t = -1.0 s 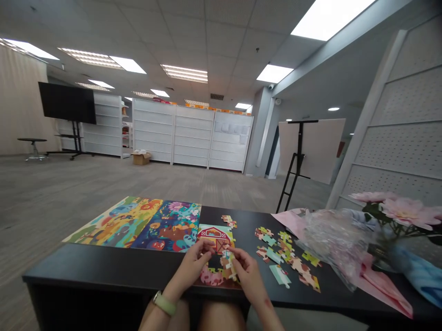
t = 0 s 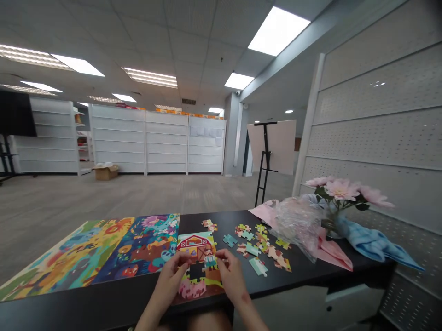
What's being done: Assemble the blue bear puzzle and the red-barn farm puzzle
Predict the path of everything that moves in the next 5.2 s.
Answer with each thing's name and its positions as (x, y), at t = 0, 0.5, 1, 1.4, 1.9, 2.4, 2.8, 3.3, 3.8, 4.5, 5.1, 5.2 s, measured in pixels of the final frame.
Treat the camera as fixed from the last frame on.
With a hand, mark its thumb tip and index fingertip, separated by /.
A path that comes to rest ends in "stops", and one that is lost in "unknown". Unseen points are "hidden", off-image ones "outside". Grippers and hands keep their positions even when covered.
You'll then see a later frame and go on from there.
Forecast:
yellow-green and orange puzzle piece: hidden hidden hidden hidden (261, 234) (260, 230) (241, 230) (199, 258) (195, 271) (196, 275) hidden hidden
left hand: (191, 262)/(192, 260) (191, 263)/(193, 261) (192, 264)/(194, 262) (191, 263)/(193, 263) (189, 262)/(193, 261) (190, 262)/(192, 262) (190, 261)/(193, 262) (193, 267)/(195, 254) (182, 284)/(195, 256) (189, 282)/(201, 268) (194, 278)/(202, 263) (197, 280)/(205, 270)
right hand: (221, 256)/(216, 255) (231, 241)/(227, 233) (268, 249)/(266, 244) (265, 241)/(265, 240) (256, 232)/(258, 229) (255, 234)/(258, 231) (240, 225)/(239, 223) (203, 257)/(209, 261) (202, 265)/(205, 269) (214, 251)/(211, 254) (219, 253)/(217, 248) (219, 253)/(217, 248)

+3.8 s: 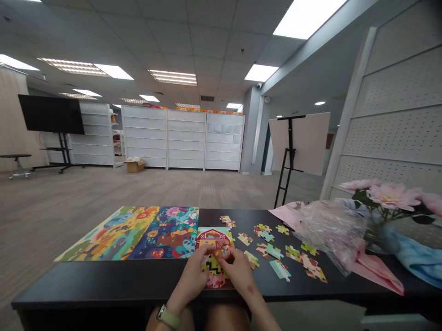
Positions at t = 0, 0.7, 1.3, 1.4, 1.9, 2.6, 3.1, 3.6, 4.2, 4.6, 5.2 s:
brown and green fence puzzle piece: (252, 260) (252, 260) (252, 260) (252, 260) (252, 260) (252, 260) (252, 260) (252, 260) (252, 260) (252, 260) (262, 261)
left hand: (203, 274)/(215, 250) (209, 272)/(221, 262) (214, 270)/(221, 257) (217, 272)/(225, 264) (216, 267)/(217, 246) (228, 296)/(233, 271) (220, 289)/(219, 293) (223, 280)/(227, 271) (222, 282)/(229, 265) stops
right hand: (221, 259)/(224, 264) (233, 247)/(230, 250) (239, 250)/(236, 245) (239, 250)/(236, 245) (252, 251)/(250, 243) (251, 258)/(248, 256) (251, 258)/(248, 257) (257, 265)/(248, 257) (265, 263)/(261, 246) (274, 263)/(270, 242) (268, 270)/(257, 251)

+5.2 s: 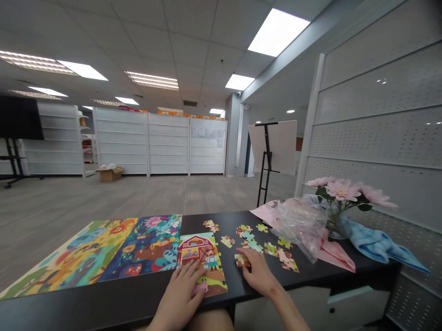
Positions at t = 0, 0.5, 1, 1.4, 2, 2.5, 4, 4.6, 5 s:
brown and green fence puzzle piece: (241, 260) (239, 257) (228, 275) (231, 275) (230, 280) stops
pale blue puzzle piece: (261, 266) (261, 266) (261, 266) (261, 266) (261, 266) (261, 266) (258, 266) (225, 252) (227, 253)
right hand: (248, 268)/(237, 251) (239, 256)/(236, 251) (231, 268)/(239, 272) (232, 280)/(232, 277) (230, 284)/(224, 279) (232, 281)/(227, 276) (261, 270)/(259, 264) (233, 254)/(228, 255) (240, 248)/(228, 243)

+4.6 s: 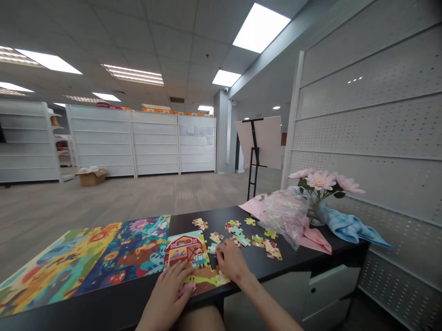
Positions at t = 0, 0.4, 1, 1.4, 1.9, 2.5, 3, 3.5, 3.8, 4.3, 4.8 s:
green and brown fence puzzle piece: (217, 237) (216, 237) (220, 237) (223, 238) (226, 239) (226, 239) (226, 239) (226, 239) (224, 240) (250, 252) (249, 248)
brown puzzle piece with white fence: (203, 225) (203, 225) (203, 225) (199, 224) (229, 261) (234, 269) stops
left hand: (192, 284)/(196, 270) (191, 284)/(196, 269) (189, 286)/(197, 268) (189, 287)/(196, 266) (189, 286)/(196, 267) (189, 285)/(195, 270) (188, 286)/(195, 270) (188, 286)/(194, 269) (188, 286)/(195, 270) (193, 284)/(202, 275) (233, 301)/(240, 277)
right hand: (221, 250)/(217, 251) (228, 242)/(217, 239) (219, 232)/(213, 229) (194, 221)/(194, 215) (224, 243)/(226, 244) (236, 261)/(236, 260) (237, 261)/(236, 258) (236, 244)/(233, 243) (228, 246)/(225, 241) (259, 258)/(248, 244) (257, 257)/(248, 248)

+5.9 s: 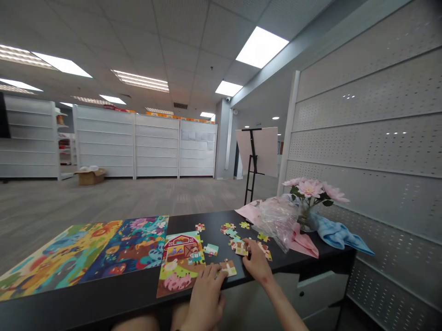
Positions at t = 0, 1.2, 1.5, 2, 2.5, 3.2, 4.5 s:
green and brown fence puzzle piece: (242, 250) (237, 262) (239, 261) (238, 266) (238, 266) (232, 266) (241, 265)
left hand: (221, 298)/(229, 276) (223, 276)/(226, 262) (226, 277)/(226, 256) (224, 276)/(226, 272) (226, 273)/(229, 280) (219, 291)/(220, 273) (219, 296)/(226, 265)
right hand: (249, 258)/(242, 242) (240, 270)/(231, 256) (245, 264)/(242, 259) (245, 270)/(239, 268) (244, 271)/(241, 269) (231, 269)/(237, 266) (243, 260)/(240, 255)

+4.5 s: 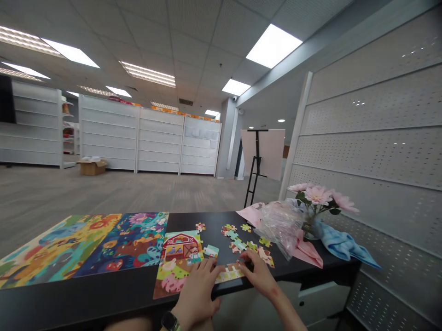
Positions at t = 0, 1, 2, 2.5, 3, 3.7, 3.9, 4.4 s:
pale blue puzzle piece: (211, 251) (211, 251) (211, 251) (222, 231) (221, 227) (219, 231) stops
lime green and red puzzle piece: (230, 228) (230, 228) (230, 228) (230, 228) (232, 225) (234, 221) (233, 213) (224, 222)
right hand: (244, 265)/(241, 259) (279, 258)/(276, 249) (236, 246)/(234, 244) (222, 239)/(224, 232) (223, 232)/(221, 226) (236, 224)/(235, 218) (235, 216)/(234, 215) (247, 228)/(243, 227)

